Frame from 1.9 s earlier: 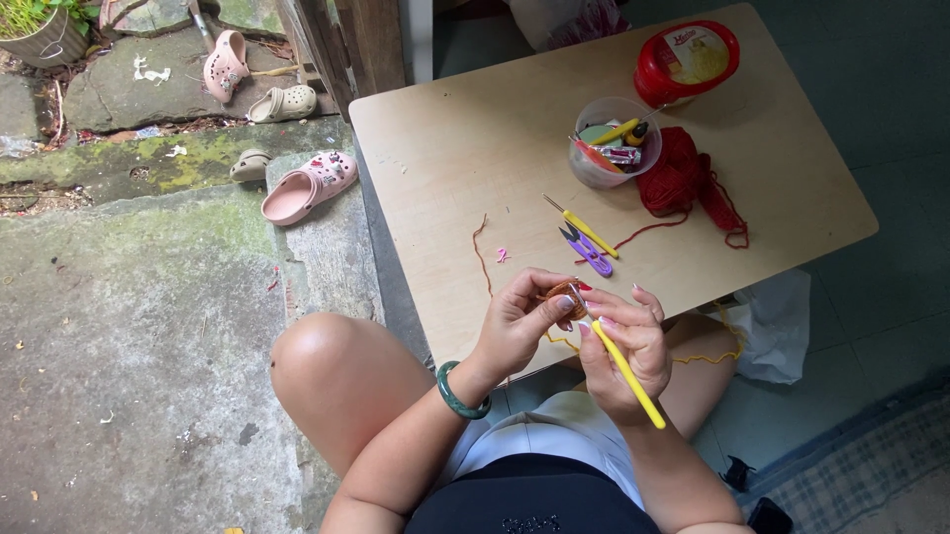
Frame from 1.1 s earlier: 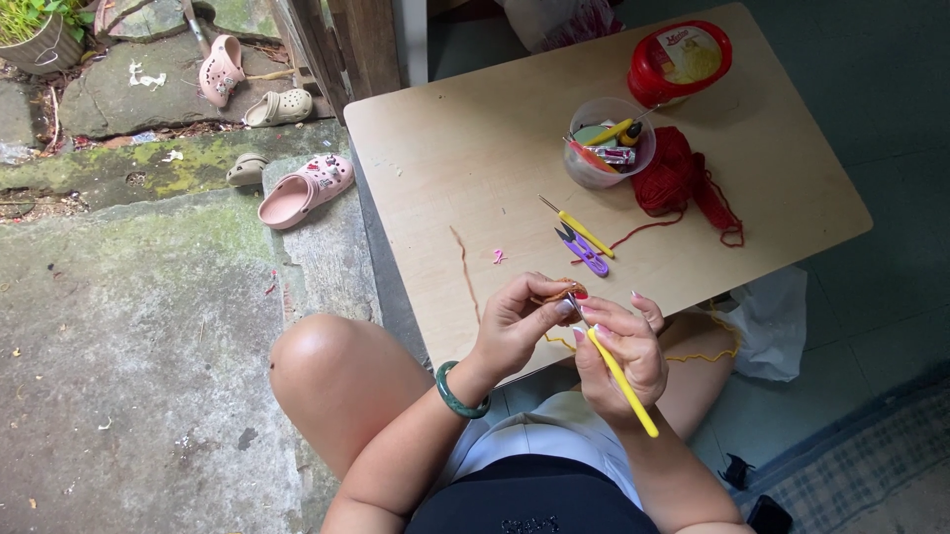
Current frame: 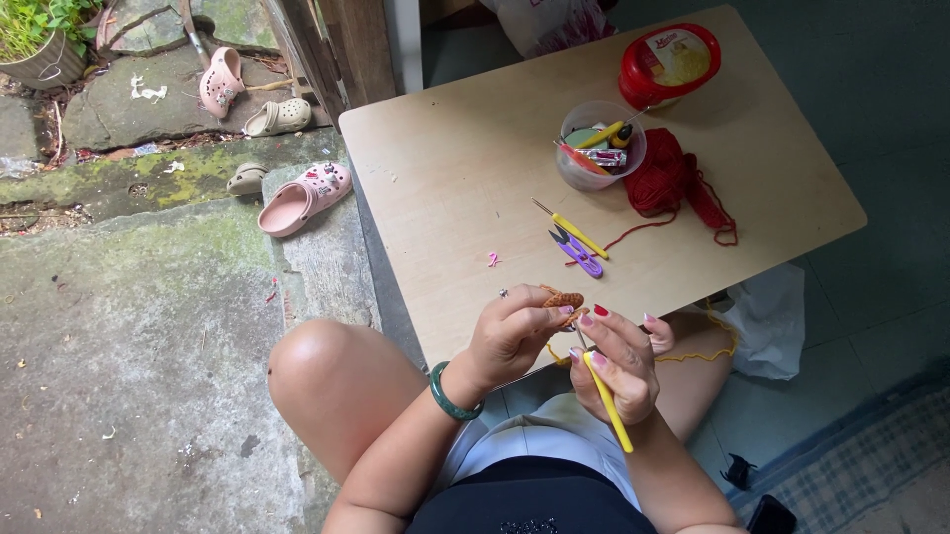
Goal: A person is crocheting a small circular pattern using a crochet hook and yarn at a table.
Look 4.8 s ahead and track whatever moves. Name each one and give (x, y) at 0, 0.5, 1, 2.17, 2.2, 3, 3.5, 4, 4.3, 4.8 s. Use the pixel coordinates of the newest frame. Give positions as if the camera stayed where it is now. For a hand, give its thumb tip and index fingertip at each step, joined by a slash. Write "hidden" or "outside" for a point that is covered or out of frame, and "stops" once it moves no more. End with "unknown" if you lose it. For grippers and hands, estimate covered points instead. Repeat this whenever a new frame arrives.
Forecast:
yellow-handled crochet hook: (603, 390) (606, 391) (611, 393) (615, 393) (615, 393) (617, 394) (621, 398) (620, 401) (625, 398) (623, 384)
brown circular crochet piece: (566, 307) (567, 307) (568, 306) (577, 305) (577, 305) (581, 307) stops
left hand: (573, 322)/(575, 315) (575, 321)/(576, 313) (577, 326)/(553, 299) (563, 308)/(561, 306) (564, 308)/(562, 305) (578, 313)/(583, 299) (576, 317)/(583, 309) stops
right hand: (567, 353)/(588, 361) (570, 352)/(591, 359) (574, 353)/(596, 361) (577, 357)/(600, 366) (577, 357)/(600, 366) (577, 357)/(598, 365) (579, 359)/(600, 367) (584, 368)/(610, 380) (586, 363)/(612, 373) (586, 349)/(610, 356)

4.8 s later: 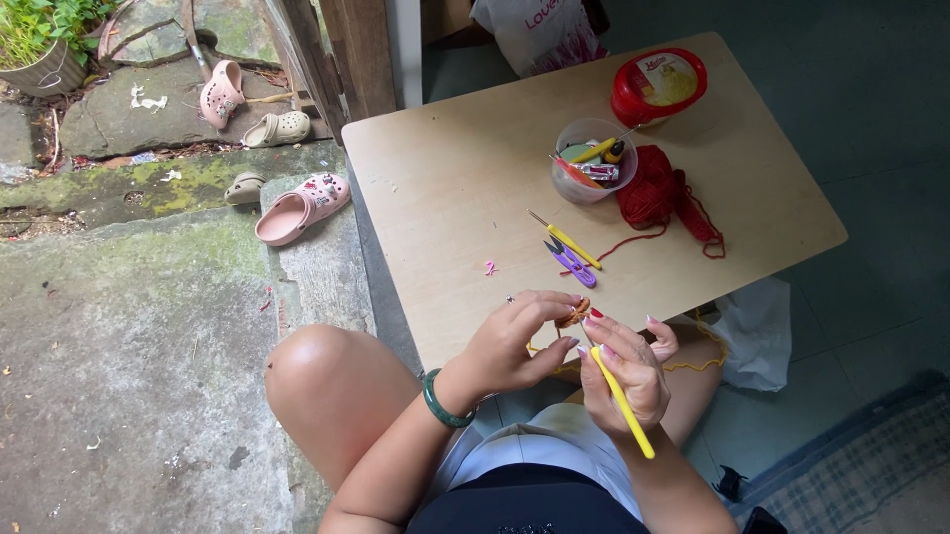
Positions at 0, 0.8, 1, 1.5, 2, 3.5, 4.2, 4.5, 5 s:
yellow-handled crochet hook: (615, 389) (619, 365) (613, 369) (634, 333) (646, 324) (579, 415) (603, 383) (636, 352) (636, 345)
brown circular crochet piece: (577, 311) (562, 316) (562, 319) (565, 318) (573, 306) (568, 348) (574, 323) (577, 319) (574, 344)
yellow yarn strand: (534, 352) (543, 368) (544, 371) (539, 362) (540, 361) (551, 374) (555, 372) (549, 369) (538, 338)
left hand: (574, 341)/(573, 315) (556, 319)/(556, 307) (558, 321)/(556, 310) (556, 317)/(555, 293) (566, 331)/(551, 280) (559, 336)/(555, 353) (568, 327)/(575, 320) (570, 326)/(573, 300) (489, 283)/(519, 252)
right hand: (579, 355)/(602, 361) (569, 337)/(584, 336) (569, 340)/(582, 338) (590, 317)/(606, 316) (605, 308)/(624, 307) (557, 391)/(565, 387) (573, 349)/(587, 346) (599, 332)/(611, 329) (603, 341)/(613, 331)

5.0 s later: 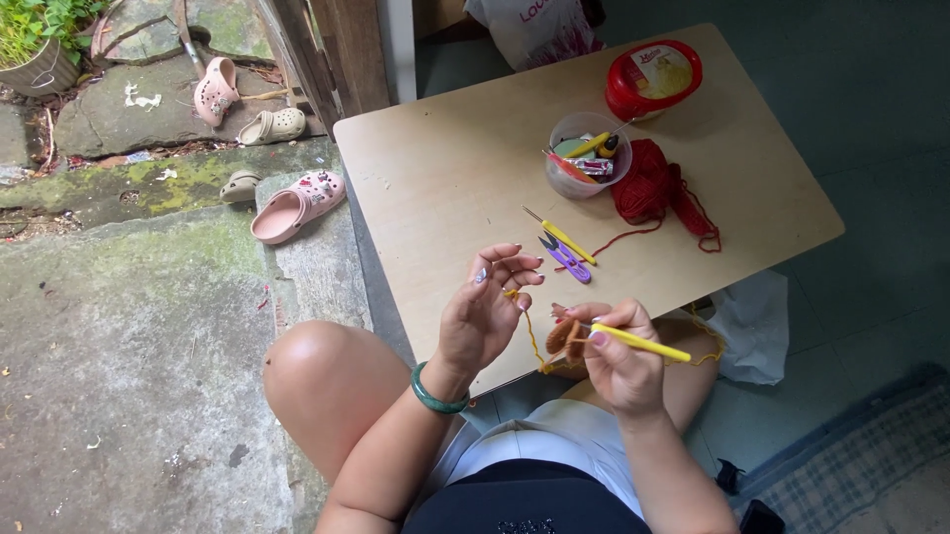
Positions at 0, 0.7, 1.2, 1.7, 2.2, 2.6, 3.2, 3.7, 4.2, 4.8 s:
yellow-handled crochet hook: (629, 340) (615, 396) (608, 427) (636, 416) (667, 401) (675, 392) (668, 386) (650, 412) (628, 415) (633, 408)
brown circular crochet piece: (567, 340) (567, 359) (557, 376) (570, 376) (592, 379) (606, 385) (606, 384) (585, 370) (587, 353) (590, 356)
yellow yarn strand: (531, 334) (545, 328) (551, 355) (565, 360) (585, 364) (579, 375) (585, 367) (539, 359) (589, 329) (587, 331)
left hand: (481, 279)/(512, 247) (491, 302)/(533, 281) (502, 303)/(535, 311) (556, 348)/(557, 330) (569, 370)/(591, 343) (564, 359)/(572, 365) (573, 380)/(569, 352) (569, 371)/(591, 352) (585, 366)/(593, 333) (582, 357)/(597, 325)
right hand: (596, 336)/(607, 327) (578, 371)/(594, 367) (574, 400)/(594, 407) (597, 398)/(617, 397) (625, 390)/(638, 382) (638, 387)/(653, 380) (629, 384)/(645, 376) (603, 389)/(623, 385) (600, 373)/(608, 377) (603, 392)/(618, 385)

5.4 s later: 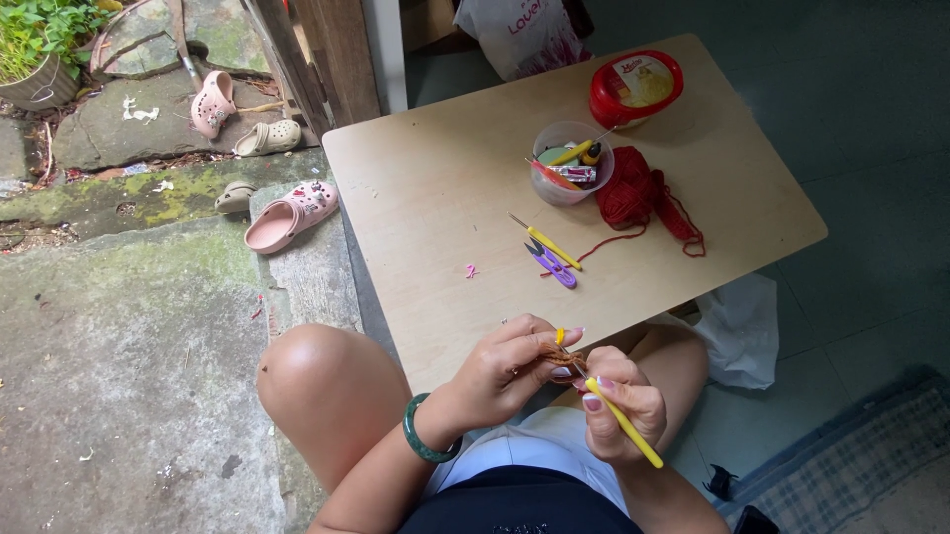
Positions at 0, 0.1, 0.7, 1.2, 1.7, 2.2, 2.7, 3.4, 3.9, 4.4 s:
yellow-handled crochet hook: (616, 412) (616, 412) (629, 407) (633, 402) (639, 405) (652, 379) (643, 381) (660, 325) (648, 370) (638, 386)
brown circular crochet piece: (567, 363) (567, 363) (557, 358) (553, 364) (546, 368) (563, 367) (568, 346) (626, 366) (570, 364) (567, 358)
yellow yarn strand: (560, 337) (560, 337) (560, 336) (554, 334) (555, 340) (566, 342) (567, 327) (582, 350) (572, 325) (567, 327)
left hand: (559, 364)/(577, 331) (558, 364)/(576, 331) (546, 351)/(568, 335) (545, 345)/(556, 348) (542, 346)/(553, 354) (553, 354)/(562, 353) (561, 355)/(568, 333) (550, 367)/(563, 359) (576, 377)/(575, 323) (552, 356)/(566, 321)
right hand: (588, 401)/(603, 390) (588, 400)/(602, 390) (604, 396)/(611, 386) (602, 390)/(603, 377) (603, 394)/(606, 385) (628, 374)/(633, 375) (601, 368)/(620, 363) (660, 340)/(654, 332) (614, 371)/(619, 366) (599, 376)/(614, 376)

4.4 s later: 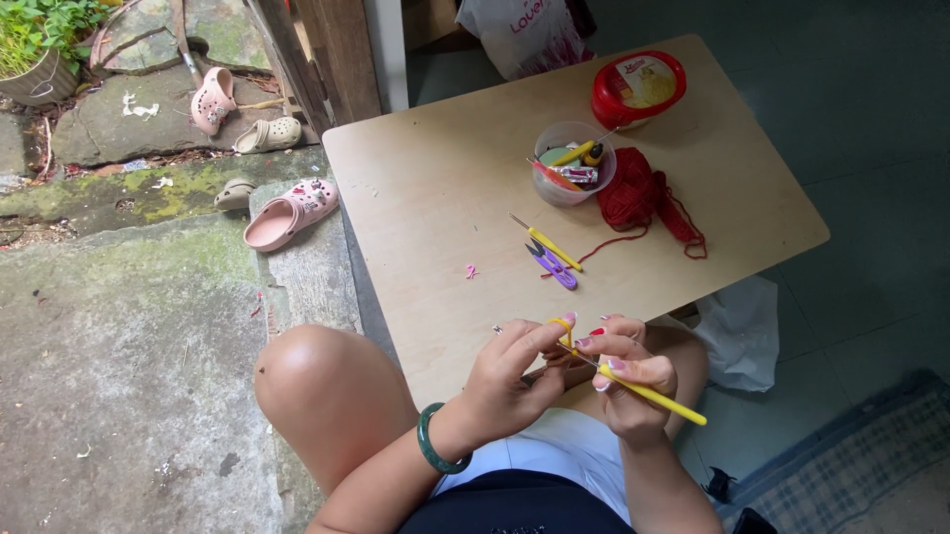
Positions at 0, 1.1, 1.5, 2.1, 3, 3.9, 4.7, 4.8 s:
brown circular crochet piece: (567, 360) (563, 369) (565, 359) (578, 369) (572, 380) (554, 391) (571, 387) (570, 377)
left hand: (552, 358)/(567, 323) (563, 367)/(563, 313) (567, 360)/(562, 307) (567, 368)/(556, 298) (563, 375)/(564, 305) (556, 377)/(573, 318) (562, 371)/(572, 316) (563, 367)/(576, 321)
right hand: (599, 378)/(614, 378) (595, 382)/(607, 375) (586, 376)/(603, 372) (599, 376)/(622, 379) (616, 384)/(635, 385) (620, 380)/(630, 372) (617, 377)/(627, 373) (606, 381)/(624, 382)

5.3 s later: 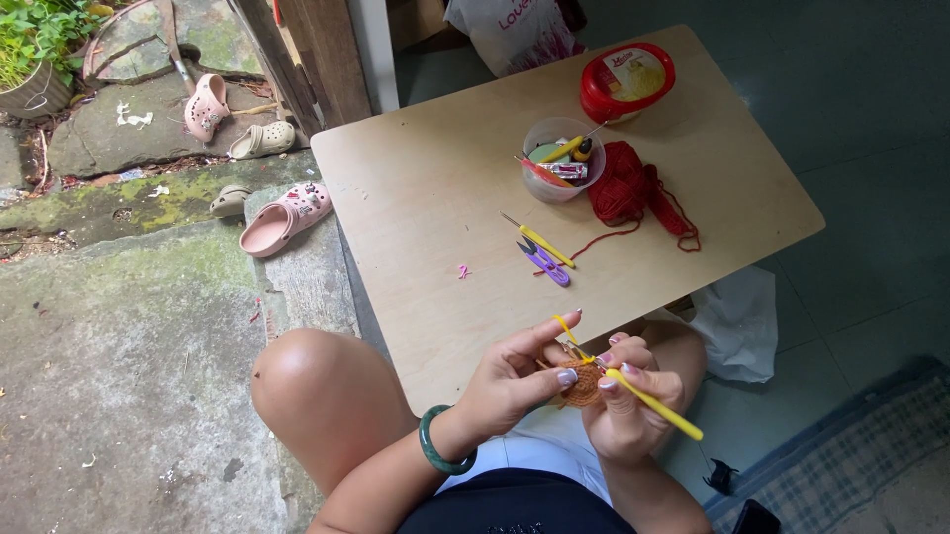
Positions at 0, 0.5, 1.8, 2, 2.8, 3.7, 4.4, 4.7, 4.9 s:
yellow-handled crochet hook: (641, 395) (615, 417) (646, 384) (617, 404) (639, 386) (636, 374) (621, 361) (623, 348) (625, 345)
brown circular crochet piece: (582, 384) (583, 375) (568, 388) (556, 370) (565, 353) (561, 370) (563, 368) (556, 370) (554, 367)
yellow yarn strand: (568, 332) (569, 346) (563, 339) (560, 333) (550, 326) (553, 319) (546, 318) stops
left hand: (568, 377)/(574, 315) (574, 383)/(575, 328) (563, 375)/(576, 323) (563, 369)/(575, 319) (570, 364)/(569, 314) (560, 362)/(558, 292) (557, 363)/(554, 297) stops
right hand: (608, 381)/(629, 382) (592, 388)/(620, 397) (611, 380)/(623, 374) (580, 380)/(600, 380) (596, 367)/(595, 356) (597, 363)/(594, 355) (596, 357)/(592, 350) (598, 350)/(595, 345) (600, 349)/(596, 345)

